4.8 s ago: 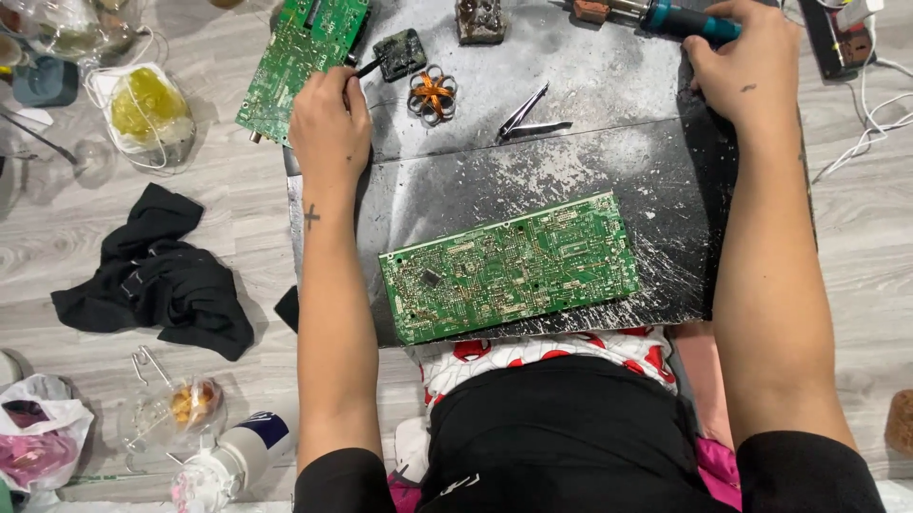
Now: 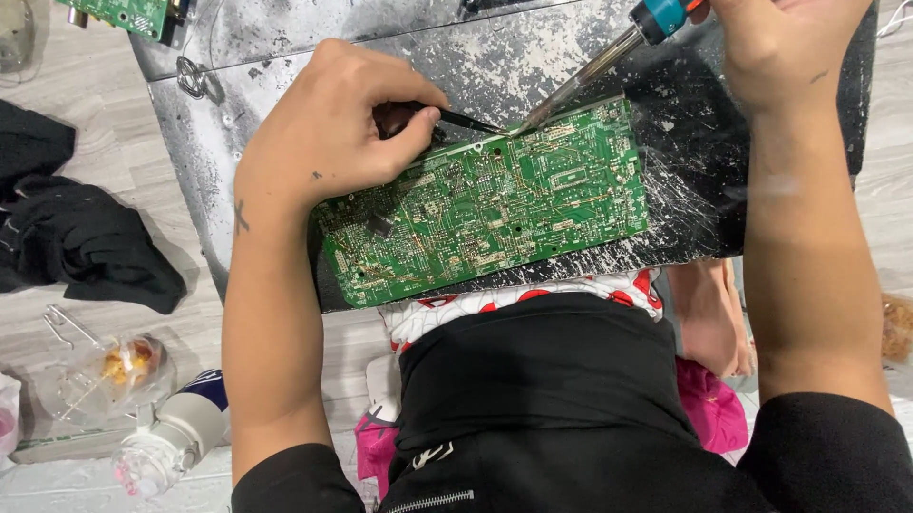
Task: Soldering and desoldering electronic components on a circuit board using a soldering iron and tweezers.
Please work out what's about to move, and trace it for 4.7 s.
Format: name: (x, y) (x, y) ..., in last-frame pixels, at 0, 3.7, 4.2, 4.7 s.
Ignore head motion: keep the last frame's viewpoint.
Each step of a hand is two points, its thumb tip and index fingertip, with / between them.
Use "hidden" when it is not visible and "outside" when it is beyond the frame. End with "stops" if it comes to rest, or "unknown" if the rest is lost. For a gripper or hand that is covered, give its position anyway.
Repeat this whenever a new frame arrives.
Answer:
black tweezers: (449, 117) (455, 86) stops
left hand: (428, 115)/(444, 118) (459, 102)/(442, 103) (460, 107)/(451, 107) (464, 113)/(452, 114)

